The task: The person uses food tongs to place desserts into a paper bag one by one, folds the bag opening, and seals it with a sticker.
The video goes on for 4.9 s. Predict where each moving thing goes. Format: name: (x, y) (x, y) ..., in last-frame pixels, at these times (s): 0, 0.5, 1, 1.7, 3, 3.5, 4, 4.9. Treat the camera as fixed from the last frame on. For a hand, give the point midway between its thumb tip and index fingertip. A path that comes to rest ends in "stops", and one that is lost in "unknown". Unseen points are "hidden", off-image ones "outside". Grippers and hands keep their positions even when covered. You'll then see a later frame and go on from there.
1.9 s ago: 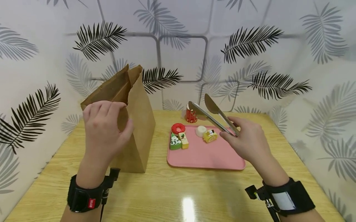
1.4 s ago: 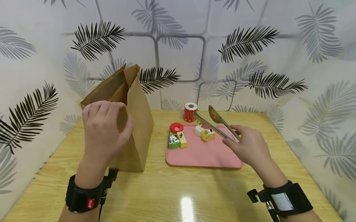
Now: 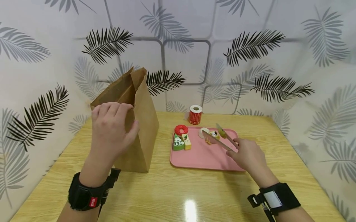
metal food tongs: (222, 138) (222, 142) (222, 143) (220, 133) (206, 116) (195, 109) (180, 98) (155, 90)
yellow roll cake with white topping: (212, 137) (212, 137) (213, 137) (208, 125) (190, 105) (178, 96) (162, 86) (135, 77)
right hand: (226, 145) (227, 148) (227, 148) (225, 139) (213, 125) (204, 118) (192, 110) (169, 102)

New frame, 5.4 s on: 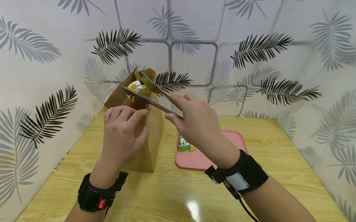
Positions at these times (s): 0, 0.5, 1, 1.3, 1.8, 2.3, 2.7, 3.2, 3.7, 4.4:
metal food tongs: (154, 96) (162, 94) (177, 92) (187, 97) (200, 104) (210, 112) (214, 117) (218, 123) (218, 127) (220, 133)
right hand: (169, 107) (176, 104) (188, 104) (197, 107) (208, 113) (217, 119) (220, 124) (222, 129) (223, 133) (221, 137)

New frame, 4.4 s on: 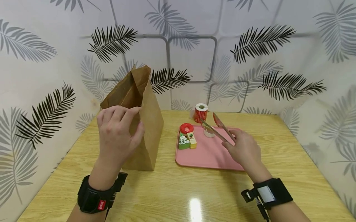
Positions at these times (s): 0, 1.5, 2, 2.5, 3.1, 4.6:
metal food tongs: (220, 130) (221, 138) (225, 136) (225, 131) (222, 120) (180, 91)
round white dessert: (209, 131) (210, 130) (213, 127) (213, 123) (206, 110) (158, 77)
right hand: (222, 134) (224, 142) (227, 140) (229, 137) (228, 127) (191, 100)

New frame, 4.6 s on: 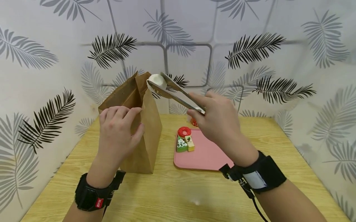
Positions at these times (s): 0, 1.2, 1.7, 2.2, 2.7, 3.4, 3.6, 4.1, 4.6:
metal food tongs: (177, 96) (156, 92) (183, 98) (198, 105) (203, 110) (208, 120) (208, 124) (207, 133) (204, 142)
right hand: (188, 104) (171, 103) (194, 108) (205, 113) (209, 118) (212, 127) (212, 130) (212, 138) (209, 146)

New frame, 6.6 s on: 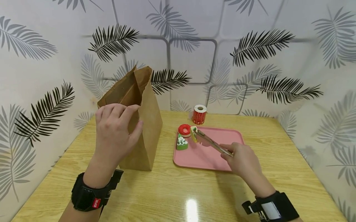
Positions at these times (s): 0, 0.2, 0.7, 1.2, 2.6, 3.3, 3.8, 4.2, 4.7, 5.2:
metal food tongs: (212, 143) (214, 140) (216, 131) (213, 123) (177, 97) (164, 101) (180, 101) (188, 108) (193, 115) (194, 123)
yellow cake slice: (195, 134) (195, 129) (194, 117) (190, 108) (143, 81) hidden hidden hidden hidden hidden
right hand: (218, 147) (219, 144) (221, 138) (218, 130) (190, 109) (178, 112) (191, 112) (198, 118) (201, 122) (202, 129)

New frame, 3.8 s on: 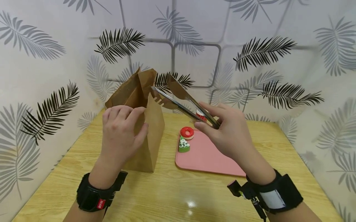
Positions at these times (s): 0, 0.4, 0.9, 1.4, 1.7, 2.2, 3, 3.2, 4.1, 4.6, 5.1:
metal food tongs: (185, 104) (193, 110) (198, 117) (198, 125) (197, 130) (198, 138) (197, 153) (197, 152) (198, 154) (201, 148) (205, 137)
green cake slice: (184, 145) (184, 145) (184, 145) (184, 145) (184, 145) (184, 145) (184, 145) (184, 145) (185, 145) (187, 137) (189, 124)
right hand: (196, 114) (202, 120) (205, 125) (206, 132) (205, 136) (205, 143) (204, 153) (203, 154) (204, 157) (207, 152) (210, 144)

